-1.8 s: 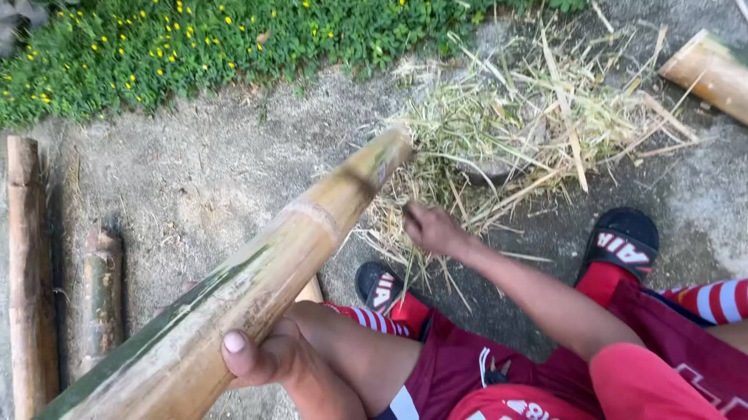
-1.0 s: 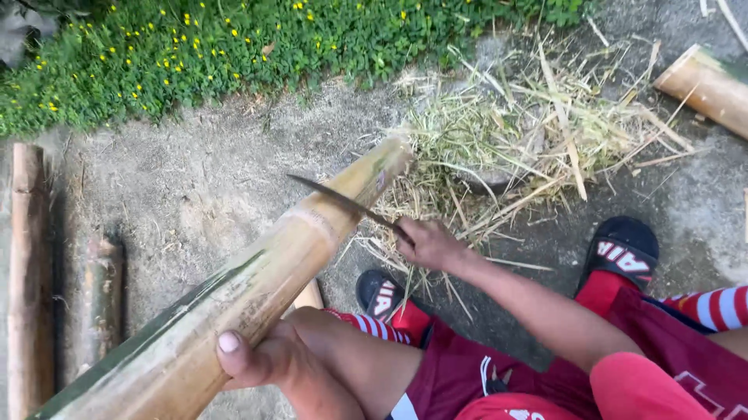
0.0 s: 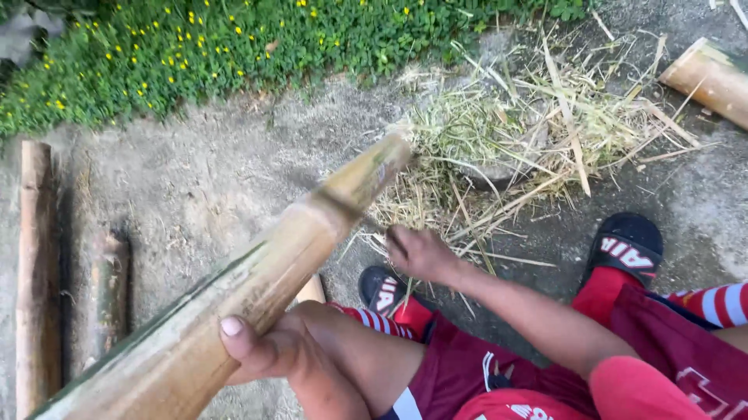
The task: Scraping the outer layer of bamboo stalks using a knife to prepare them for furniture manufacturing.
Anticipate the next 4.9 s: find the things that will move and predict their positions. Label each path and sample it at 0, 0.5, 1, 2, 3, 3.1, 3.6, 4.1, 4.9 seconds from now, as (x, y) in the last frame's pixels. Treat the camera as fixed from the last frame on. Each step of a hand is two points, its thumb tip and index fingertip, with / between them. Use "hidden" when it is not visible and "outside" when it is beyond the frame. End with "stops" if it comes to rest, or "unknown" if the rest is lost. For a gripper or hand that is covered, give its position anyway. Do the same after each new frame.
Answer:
long bamboo stalk: (243, 287) (235, 283) (239, 283) (234, 285) (240, 285) (236, 283) (226, 288) (195, 223) (272, 251)
long knife: (348, 210) (386, 170) (375, 177) (398, 166) (394, 181) (400, 176) (452, 162) (539, 140) (428, 162)
left hand: (230, 327)/(146, 343) (230, 313)/(154, 334) (230, 302)/(167, 319) (234, 314)/(165, 331) (242, 306)/(178, 326) (239, 302)/(174, 322) (284, 299)/(198, 264) (170, 263)/(5, 237) (254, 302)/(101, 316)
right hand: (391, 236)/(396, 232) (411, 205)/(411, 204) (410, 214)/(411, 212) (428, 210)/(429, 208) (422, 215)/(428, 210) (428, 221)/(431, 220) (467, 220)/(467, 214) (562, 202)/(563, 169) (474, 218)/(473, 180)

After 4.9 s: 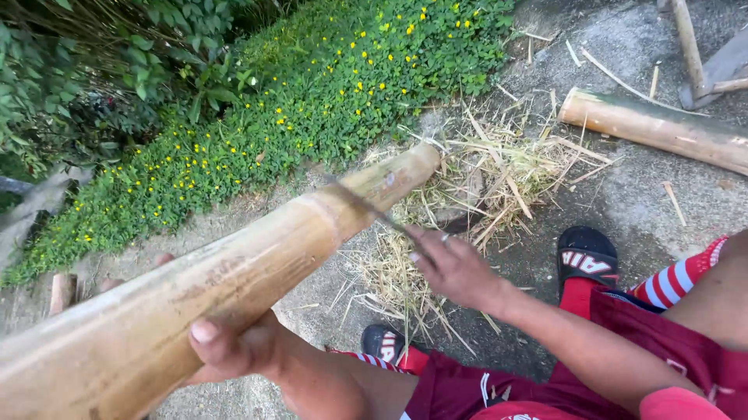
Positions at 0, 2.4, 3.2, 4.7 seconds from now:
long knife: (372, 210) (390, 190) (343, 211) (418, 176)
left hand: (198, 318)/(89, 352) (156, 382)/(107, 352) (166, 340)/(141, 307) (145, 347)/(119, 317)
right hand: (421, 251)/(412, 218) (422, 228)/(420, 222) (409, 240)/(408, 229) (440, 217)/(440, 211)

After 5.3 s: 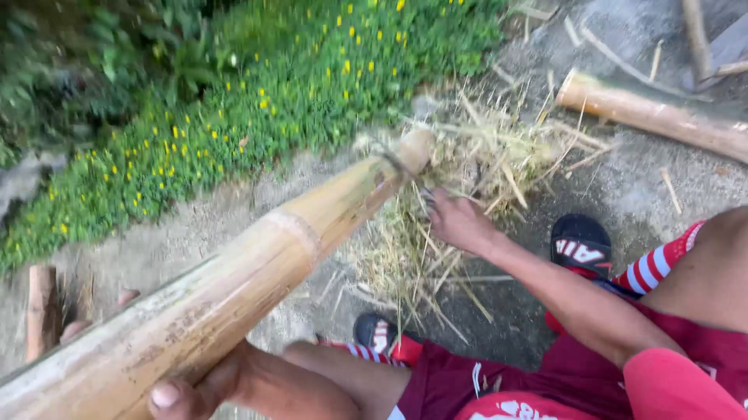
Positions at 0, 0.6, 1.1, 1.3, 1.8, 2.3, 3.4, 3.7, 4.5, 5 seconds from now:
long bamboo stalk: (216, 301) (213, 309) (216, 304) (215, 314) (213, 301) (220, 296) (210, 296) (210, 298) (202, 299) (201, 298)
long knife: (403, 171) (335, 202) (384, 177) (462, 169) (380, 176) (354, 184) (323, 210) (395, 173) (376, 167) (409, 159)
left hand: (99, 347)/(107, 302) (129, 376)/(66, 333) (84, 368)/(103, 300) (112, 372)/(138, 292) (165, 363)/(100, 335) (159, 356)/(110, 323) (143, 366)/(58, 358) (179, 336)/(129, 363) (139, 364)/(65, 380) (141, 364)/(52, 394)
right hand: (429, 212)/(429, 203) (404, 231)/(407, 229) (424, 206)/(425, 200) (460, 198)/(460, 189) (413, 216)/(416, 214) (403, 232)/(406, 228) (387, 244)/(392, 235) (418, 211)/(420, 210) (407, 215)/(411, 217) (430, 205)/(432, 206)

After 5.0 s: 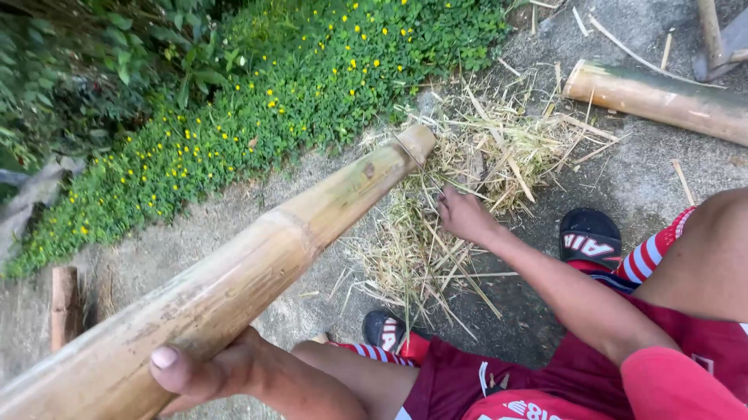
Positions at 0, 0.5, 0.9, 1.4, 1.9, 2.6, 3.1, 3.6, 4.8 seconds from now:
long knife: (416, 163) (410, 168) (390, 178) (371, 179) (388, 165) (330, 218) (371, 187) (399, 165) (334, 223)
left hand: (158, 354)/(76, 382) (155, 359)/(88, 364) (165, 367)/(92, 360) (170, 357)/(84, 367) (163, 351)/(73, 395) (159, 355)/(71, 392) (151, 363)/(64, 397) (146, 366)/(64, 402) (168, 351)/(68, 396)
right hand: (438, 208)/(439, 209) (438, 211)/(438, 211) (430, 227)/(427, 220) (408, 232)/(411, 232) (425, 216)/(425, 218) (398, 242)/(398, 240) (412, 225)/(413, 225) (426, 222)/(421, 210) (402, 252)/(396, 245)

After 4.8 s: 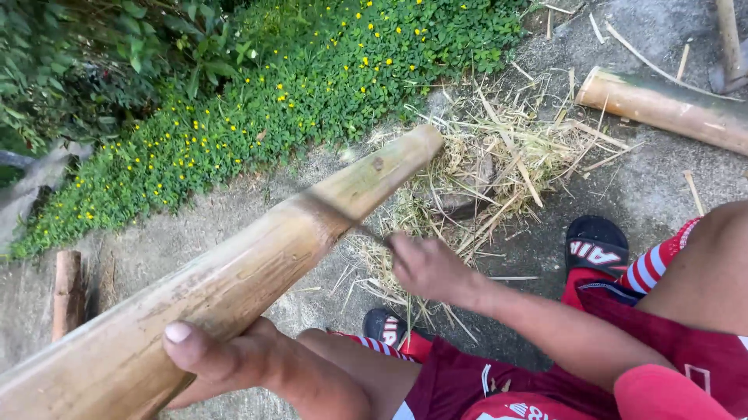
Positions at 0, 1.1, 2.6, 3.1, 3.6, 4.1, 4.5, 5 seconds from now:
long bamboo stalk: (228, 280) (219, 286) (214, 287) (212, 292) (208, 278) (213, 288) stops
long knife: (341, 215) (386, 173) (365, 194) (340, 211) (375, 185) (366, 175) (384, 176) (396, 163)
left hand: (178, 332)/(76, 373) (157, 333)/(72, 372) (152, 332)/(74, 374) (144, 332)/(76, 375) (149, 335)/(78, 370) (171, 348)/(85, 348) (172, 352)/(76, 373) (170, 350)/(88, 340)
right hand: (408, 246)/(402, 239) (422, 225)/(420, 220) (413, 233)/(410, 228) (410, 235)/(406, 230) (412, 236)/(415, 233) (416, 238)/(416, 233) (429, 222)/(427, 213) (435, 222)/(431, 212)

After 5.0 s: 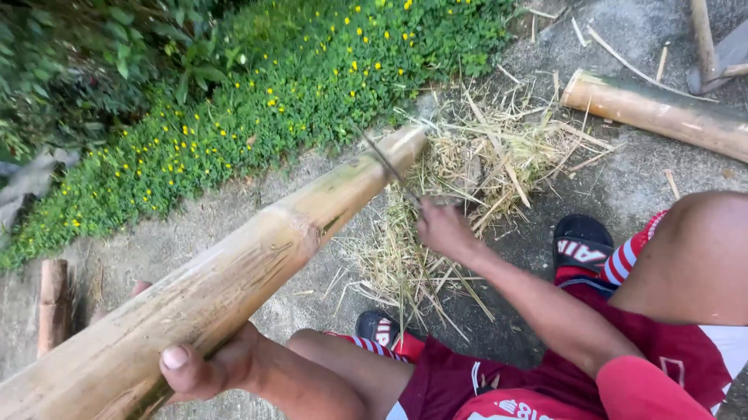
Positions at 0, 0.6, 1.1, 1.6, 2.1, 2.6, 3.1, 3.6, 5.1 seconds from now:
long bamboo stalk: (213, 292) (221, 294) (211, 298) (206, 311) (206, 304) (204, 305) (204, 305) (205, 307) (199, 314)
long knife: (389, 167) (349, 196) (401, 180) (322, 241) (388, 192) (415, 173) (416, 171) (424, 179) (407, 186)
left hand: (169, 349)/(86, 342) (176, 351)/(91, 341) (152, 374)/(83, 358) (141, 381)/(88, 362) (125, 362)/(83, 341) (136, 363)/(92, 341) (131, 368)/(94, 347) (122, 378)/(107, 342) (115, 382)/(82, 361)
right hand: (429, 225)/(424, 214) (414, 223)/(411, 220) (438, 221)/(437, 213) (389, 262)/(395, 257) (423, 215)/(429, 224) (435, 212)/(439, 221) (438, 218)/(440, 217) (443, 212)/(447, 213) (435, 205)/(438, 210)

